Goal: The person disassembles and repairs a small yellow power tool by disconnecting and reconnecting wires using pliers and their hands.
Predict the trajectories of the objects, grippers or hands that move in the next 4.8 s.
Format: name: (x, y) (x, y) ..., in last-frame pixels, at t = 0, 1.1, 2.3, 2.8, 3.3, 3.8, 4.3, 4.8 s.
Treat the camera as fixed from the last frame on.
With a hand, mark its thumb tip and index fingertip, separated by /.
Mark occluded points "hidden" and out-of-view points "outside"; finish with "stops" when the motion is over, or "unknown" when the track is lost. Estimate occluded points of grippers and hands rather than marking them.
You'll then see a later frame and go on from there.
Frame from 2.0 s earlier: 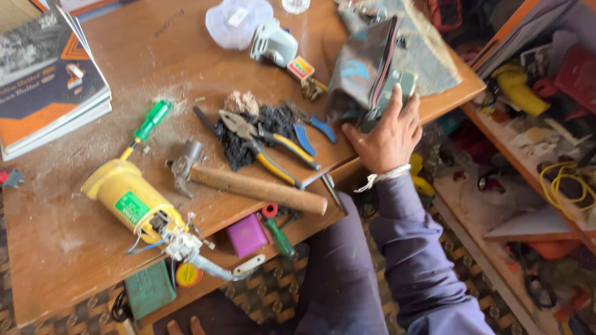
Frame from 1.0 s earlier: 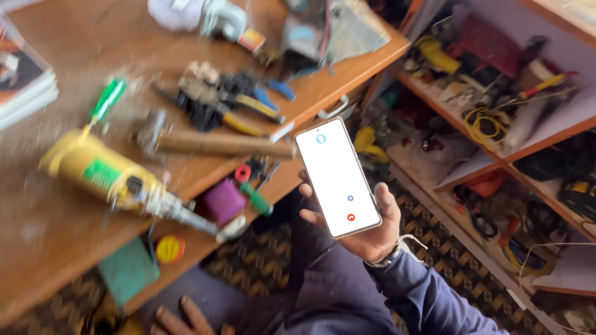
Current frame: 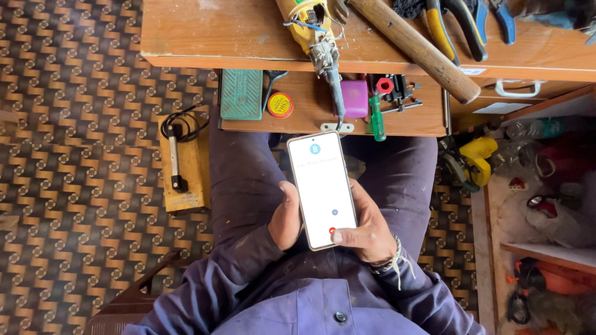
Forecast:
smartphone with green back: (322, 190) outside outside stops
left hand: (281, 186)/(326, 179) (271, 179)/(270, 161) (269, 177)/(265, 165) (265, 178)/(261, 168) stops
right hand: (332, 237)/(328, 182) outside outside outside outside outside outside outside

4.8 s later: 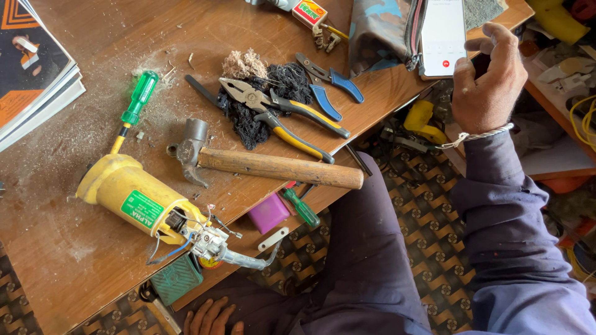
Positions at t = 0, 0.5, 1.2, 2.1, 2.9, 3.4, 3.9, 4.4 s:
smartphone with green back: (443, 35) (443, 35) (443, 35) (465, 12) (428, 38) stops
left hand: (240, 316)/(232, 308) (241, 316)/(232, 308) (240, 316)/(232, 308) (241, 320)/(233, 309) (241, 319)/(233, 308) (230, 327)/(209, 314) outside/(165, 327) (165, 334)/(139, 327)
right hand: (474, 66)/(487, 28) (451, 66)/(484, 35) (431, 68)/(491, 26) (535, 17)/(468, 18) (489, 47)/(456, 65) (396, 159)/(399, 162) (367, 220)/(381, 209) (240, 256)/(233, 247)

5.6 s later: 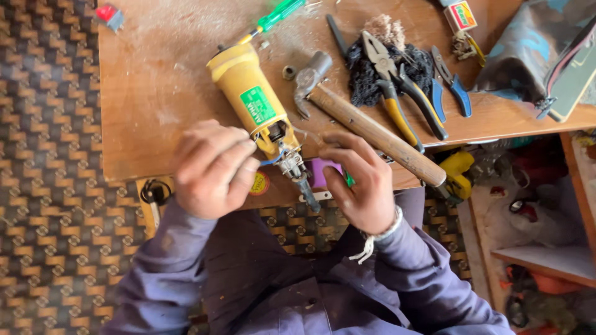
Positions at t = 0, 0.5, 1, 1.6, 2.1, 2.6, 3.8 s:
yellow power tool with gray cord: (253, 100) (259, 111) (251, 153) (227, 109) (242, 125) (207, 77) (259, 130)
left hand: (253, 156)/(250, 143) (251, 111)/(290, 102) (246, 160)/(252, 129) (271, 120)/(210, 97) (269, 137)/(209, 96) (247, 78)/(202, 55) (247, 148)/(252, 95)
right hand: (332, 169)/(327, 153) (337, 219)/(338, 208) (338, 211)/(342, 191) (340, 193)/(368, 127) (429, 223)/(470, 173) (395, 196)/(425, 162) (453, 215)/(479, 180)

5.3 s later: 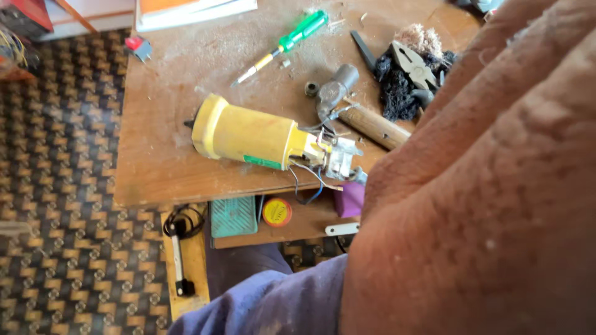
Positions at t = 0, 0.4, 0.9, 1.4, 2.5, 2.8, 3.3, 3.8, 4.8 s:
yellow power tool with gray cord: (261, 140) (261, 140) (261, 140) (261, 140) (307, 88) (309, 92) (311, 109) (303, 122) (311, 113)
small metal brush holder: (515, 16) (515, 16) (515, 16) hidden (394, 157) (382, 171) (379, 191) (414, 203) (427, 184)
left hand: (585, 205)/(519, 64) (475, 210)/(431, 84) (252, 134)/(218, 95) (222, 103)/(200, 77) (286, 123)/(284, 55) (298, 135)/(296, 66) (301, 152)/(296, 84) (310, 162)/(305, 90) (302, 150)/(296, 80)
right hand: (387, 198)/(390, 188) (496, 200)/(499, 192) outside (527, 38)/(545, 39) (414, 162)/(398, 138) (394, 177)/(384, 169) (375, 201)/(379, 189) (406, 209)/(413, 200) (432, 191)/(429, 185)

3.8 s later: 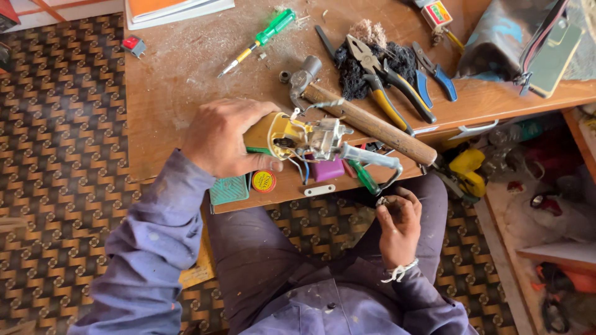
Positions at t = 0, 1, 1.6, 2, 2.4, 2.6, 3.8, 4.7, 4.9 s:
yellow power tool with gray cord: (273, 135) (271, 125) (267, 118) (254, 108) (244, 103) (249, 98) (245, 100) (249, 100) (251, 101)
small metal brush holder: (385, 201) (394, 184) (488, 172) (503, 110) (466, 107) (352, 140) (272, 91) (268, 103) (270, 103)
left hand: (286, 171)/(277, 112) (279, 161)/(269, 105) (274, 151)/(262, 97) (264, 138)/(250, 92) (254, 104)/(238, 84) (261, 107)/(243, 92) (272, 116)/(239, 92) (267, 119)/(244, 96) (268, 120)/(246, 99)
right hand: (379, 207)/(383, 199) (399, 189)/(396, 184) (492, 175)/(492, 168) (507, 119)/(515, 109) (461, 106)/(466, 98) (358, 142)/(360, 128) (272, 97)/(274, 94) (271, 113)/(274, 110) (274, 116)/(275, 113)

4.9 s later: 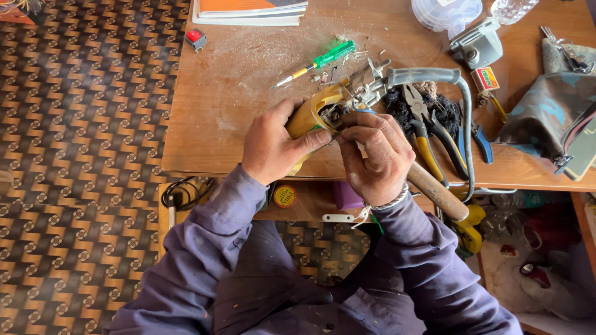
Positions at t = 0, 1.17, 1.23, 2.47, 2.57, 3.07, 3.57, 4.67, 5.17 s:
yellow power tool with gray cord: (318, 114) (326, 121) (327, 122) (327, 118) (326, 119) (328, 118) (328, 121) (329, 127) (326, 126)
small metal brush holder: (335, 119) (341, 125) (341, 126) (339, 125) (338, 126) (339, 124) (337, 128) stops
left hand: (330, 135)/(308, 109) (340, 143)/(316, 105) (340, 143)/(316, 105) (336, 139)/(314, 102) (335, 140)/(316, 104) (336, 132)/(316, 110) (338, 144)/(316, 113) (333, 145)/(319, 108) (334, 149)/(319, 107)
right hand: (340, 133)/(347, 132) (346, 138)/(352, 133) (346, 139)/(351, 133) (358, 132)/(347, 120) (359, 136)/(347, 120) (359, 137)/(349, 124) (360, 149)/(347, 129) (354, 142)/(345, 133) (352, 148)/(345, 136)

